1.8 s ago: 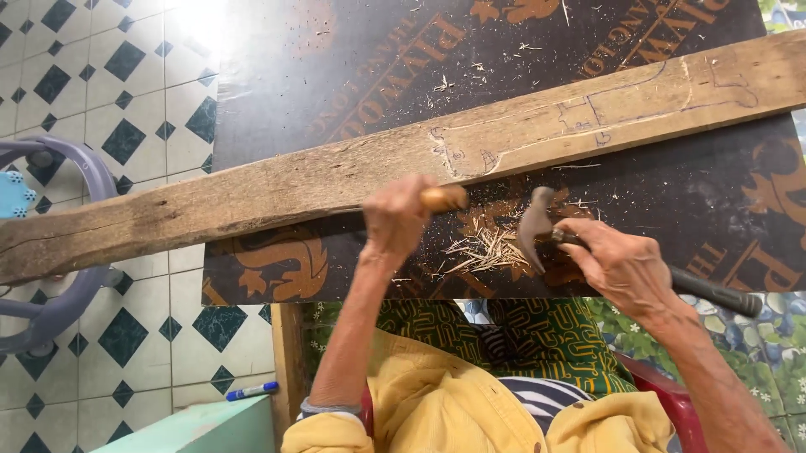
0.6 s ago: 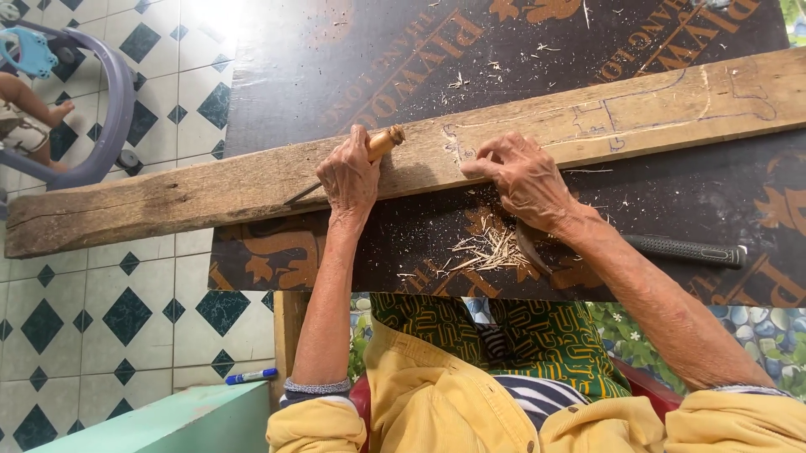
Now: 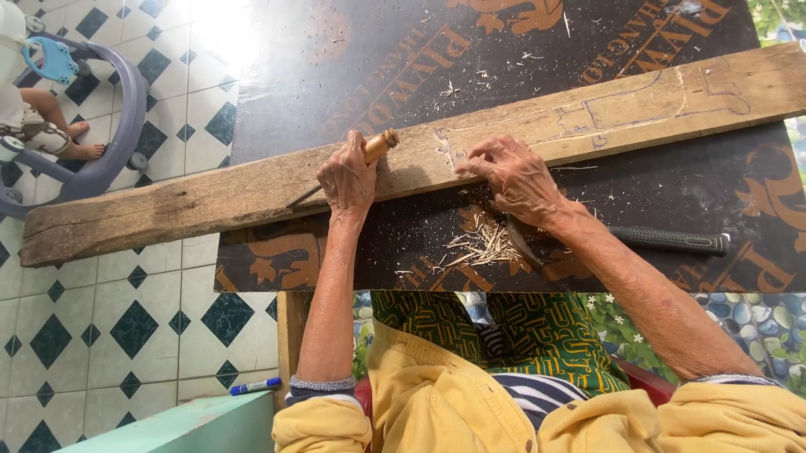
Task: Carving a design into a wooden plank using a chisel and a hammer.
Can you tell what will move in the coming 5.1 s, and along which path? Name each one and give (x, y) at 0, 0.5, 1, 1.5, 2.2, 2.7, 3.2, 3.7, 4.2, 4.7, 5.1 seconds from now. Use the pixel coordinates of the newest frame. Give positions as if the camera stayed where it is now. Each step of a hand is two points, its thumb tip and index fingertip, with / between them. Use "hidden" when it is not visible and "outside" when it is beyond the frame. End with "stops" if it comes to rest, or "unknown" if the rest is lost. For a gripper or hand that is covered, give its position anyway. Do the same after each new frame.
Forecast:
right hand: (494, 173)/(464, 168) (483, 163)/(468, 163) (483, 176)/(476, 177) (450, 219)/(441, 168) (440, 192)/(423, 189) (464, 145)/(459, 157) (475, 122)/(459, 129) (609, 155)/(591, 151) (655, 208)/(644, 206) stops

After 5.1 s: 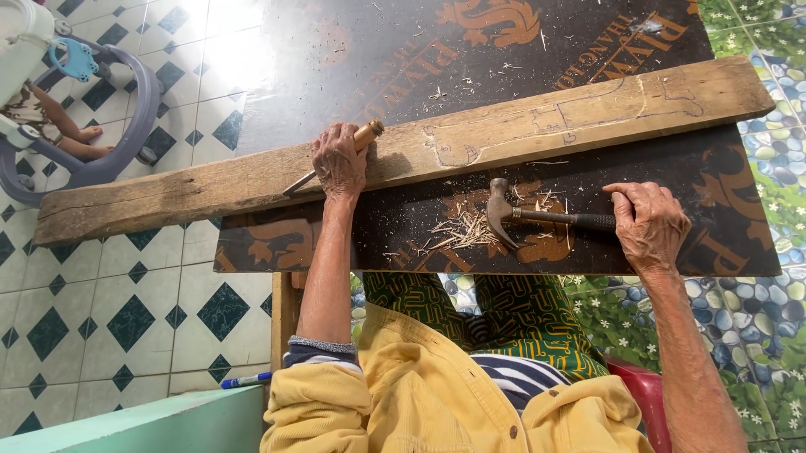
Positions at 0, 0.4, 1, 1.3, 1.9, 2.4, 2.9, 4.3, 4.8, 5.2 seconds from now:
left hand: (370, 137)/(357, 132) (368, 139)/(356, 134) (365, 140)/(356, 134) (368, 142)/(357, 135) (366, 150)/(353, 146) (362, 146)/(352, 144) (371, 158)/(357, 152) (367, 151)/(357, 146) stops
right hand: (620, 191)/(609, 190) (623, 191)/(609, 190) (624, 190)/(610, 189) (623, 189)/(610, 188) (619, 191)/(617, 166) (621, 198)/(627, 153) (617, 185)/(620, 157) (620, 182)/(605, 180) stops

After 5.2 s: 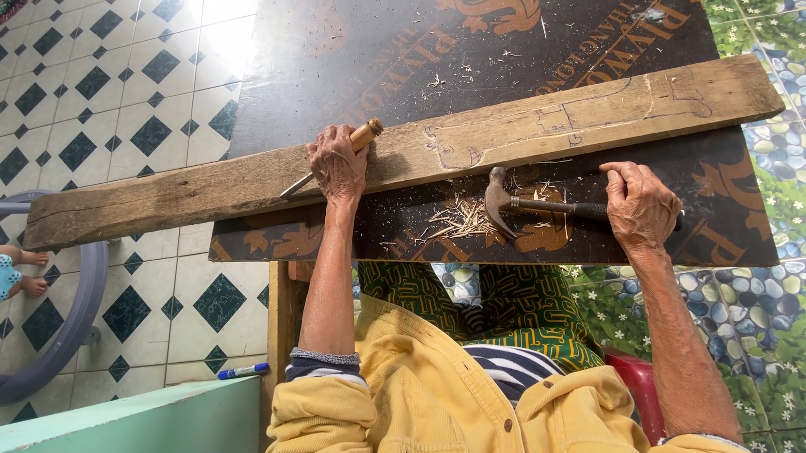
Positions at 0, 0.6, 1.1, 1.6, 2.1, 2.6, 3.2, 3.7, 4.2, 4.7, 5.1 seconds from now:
chisel with wooden handle: (334, 160) (333, 159) (333, 159) (332, 159) (332, 159) (331, 159) (332, 161) (476, 241) (478, 224) (493, 137) (490, 132)
left hand: (364, 139)/(354, 134) (365, 138)/(353, 134) (366, 143)/(354, 139) (365, 143)/(354, 138) (365, 142)/(352, 138) (363, 143)/(352, 137) (360, 146)/(352, 137) (527, 276)/(545, 239) (484, 278)/(502, 217) (392, 142)/(378, 134) (391, 135)/(375, 131)
right hand: (619, 170)/(604, 169) (610, 169)/(601, 173) (583, 166)/(575, 152) (511, 181)/(498, 172) (531, 211)/(538, 197) (534, 207)/(540, 195) (533, 208)/(542, 199) (492, 245)/(488, 247) (479, 228)/(471, 209) (483, 139)/(485, 140) (483, 127)/(480, 127)

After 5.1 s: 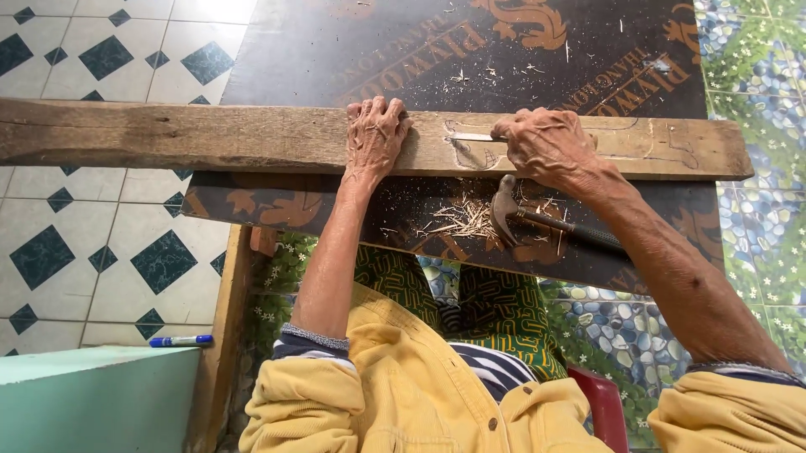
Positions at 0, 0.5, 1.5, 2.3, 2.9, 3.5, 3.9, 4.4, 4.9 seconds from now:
chisel with wooden handle: (516, 141) (518, 150) (508, 170) (517, 158) (513, 164) (516, 163) (506, 164) (524, 166) (505, 158)
claw hammer with black grip: (570, 229) (570, 229) (570, 229) (570, 229) (570, 229) (570, 229) (570, 229) (570, 229) (572, 254)
left hand: (413, 121)/(398, 113) (412, 119)/(398, 111) (409, 118)/(398, 113) (407, 118)/(399, 114) (398, 109)/(400, 112) (464, 157)/(477, 140) (513, 195)/(527, 181) (556, 187)/(549, 174) (540, 177)/(548, 159)
right hand: (513, 134)/(506, 134) (505, 144)/(503, 141) (490, 163)/(465, 141) (481, 150)/(511, 175) (480, 158)/(470, 143) (492, 158)/(490, 142) (486, 167)/(484, 133) (525, 121)/(521, 108) (549, 247)/(555, 237)

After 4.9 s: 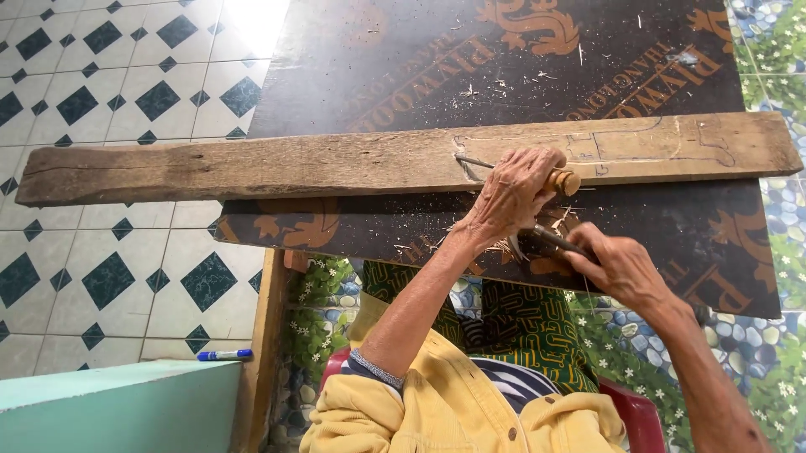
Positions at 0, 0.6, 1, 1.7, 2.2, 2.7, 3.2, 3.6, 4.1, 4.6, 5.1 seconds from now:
claw hammer with black grip: (596, 264) (608, 255) (608, 260) (605, 265) (591, 264) (604, 282) (606, 287) (613, 285) (612, 285) (615, 268) (610, 243)
left hand: (552, 186)/(558, 168) (555, 172)/(547, 174) (558, 170)/(544, 179) (550, 178)/(542, 181) (542, 188)/(540, 184) (574, 176)/(560, 178) (560, 164)/(553, 158) (566, 154)/(555, 158) (566, 152)/(554, 157) (562, 162)/(554, 165) (560, 162)/(551, 165)
right hand: (571, 257)/(577, 246) (604, 258)/(607, 230) (604, 261)/(606, 238) (602, 262)/(598, 249) (588, 263)/(581, 256) (600, 284)/(594, 270) (599, 289)/(595, 272) (610, 286)/(604, 274) (610, 287)/(604, 273) (613, 266)/(607, 254) (609, 238)/(602, 229)

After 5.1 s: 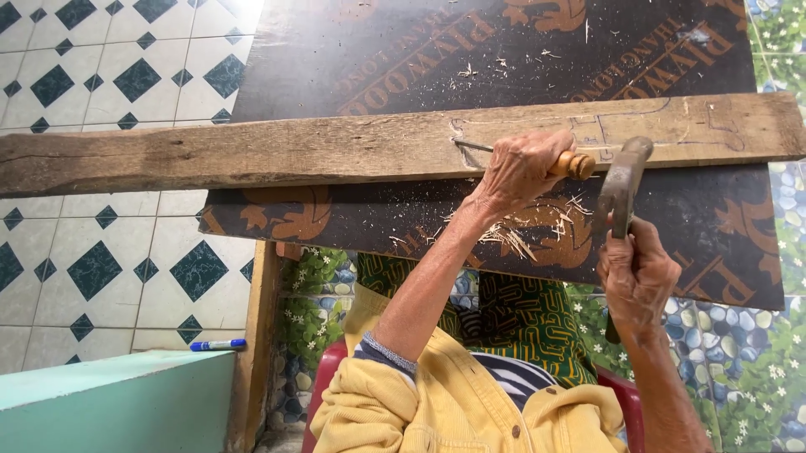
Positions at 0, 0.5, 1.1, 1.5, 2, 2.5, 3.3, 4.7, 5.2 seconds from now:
chisel with wooden handle: (521, 154) (523, 147) (522, 144) (541, 154) (519, 149) (522, 142) (519, 150) (518, 153) (518, 159)
claw hammer with black grip: (618, 239) (617, 226) (623, 219) (632, 242) (633, 231) (619, 206) (624, 216) (624, 232) (628, 230)
left hand: (567, 150)/(557, 154) (570, 136)/(557, 139) (568, 133)/(558, 136) (593, 152)/(580, 147) (567, 138)/(555, 143) (572, 132)/(552, 137) (566, 141)/(555, 136) (572, 153)/(550, 155) (572, 161)/(548, 160)
right hand: (616, 233)/(609, 222) (613, 222)/(607, 212) (623, 210)/(612, 203) (632, 231)/(620, 223) (631, 222)/(618, 215) (606, 197)/(603, 180) (612, 211)/(611, 196) (615, 221)/(614, 217) (611, 219)/(609, 208)

